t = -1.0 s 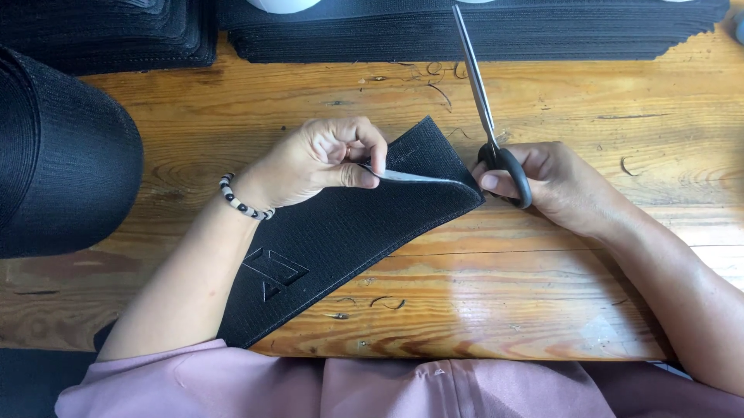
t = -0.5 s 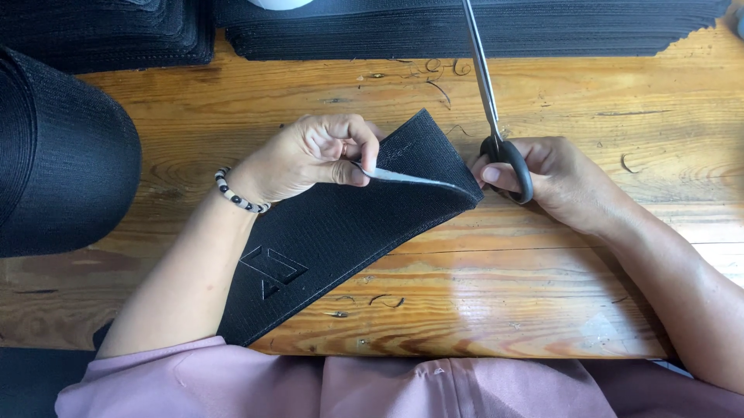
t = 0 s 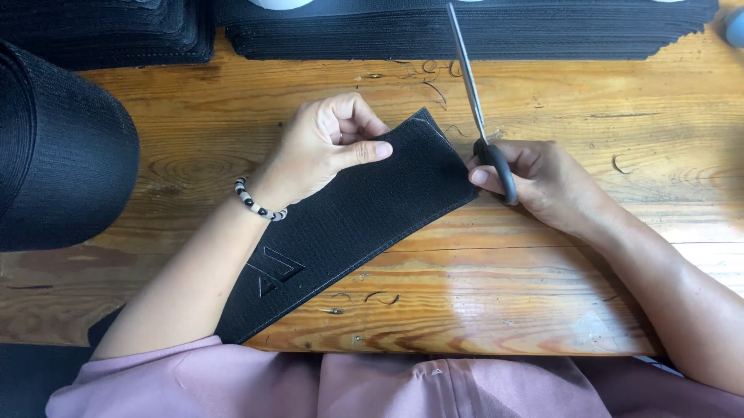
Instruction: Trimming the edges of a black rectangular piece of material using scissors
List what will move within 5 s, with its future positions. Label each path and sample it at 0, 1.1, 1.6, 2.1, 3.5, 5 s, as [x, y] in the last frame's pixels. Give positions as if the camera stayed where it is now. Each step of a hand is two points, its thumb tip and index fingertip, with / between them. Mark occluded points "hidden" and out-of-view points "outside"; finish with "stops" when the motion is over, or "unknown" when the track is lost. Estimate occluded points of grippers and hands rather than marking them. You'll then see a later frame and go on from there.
black-handled scissors: [480, 129] [467, 141] [465, 145] [467, 149] stops
left hand: [390, 153]/[378, 137] [401, 128]/[405, 131] [405, 128]/[408, 136] [408, 141]/[405, 145] [399, 146]/[385, 150] [400, 167]/[379, 165]
right hand: [472, 175]/[501, 189] [459, 184]/[475, 192] [459, 185]/[473, 190] [459, 187]/[475, 190] [461, 195]/[474, 194] [457, 190]/[474, 194]

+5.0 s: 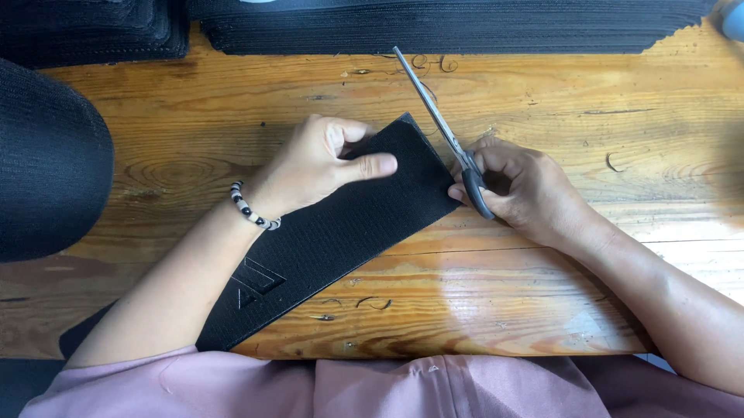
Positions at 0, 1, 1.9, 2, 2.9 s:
black-handled scissors: [457, 151] [471, 144] [460, 144] [460, 144] [474, 132]
left hand: [390, 167]/[368, 165] [393, 177]/[376, 166] [383, 136]/[340, 159] [383, 135]/[349, 160] [395, 187]/[405, 143]
right hand: [449, 191]/[466, 194] [467, 189]/[466, 192] [456, 196]/[464, 185] [457, 196]/[465, 185] [464, 188]/[462, 182]

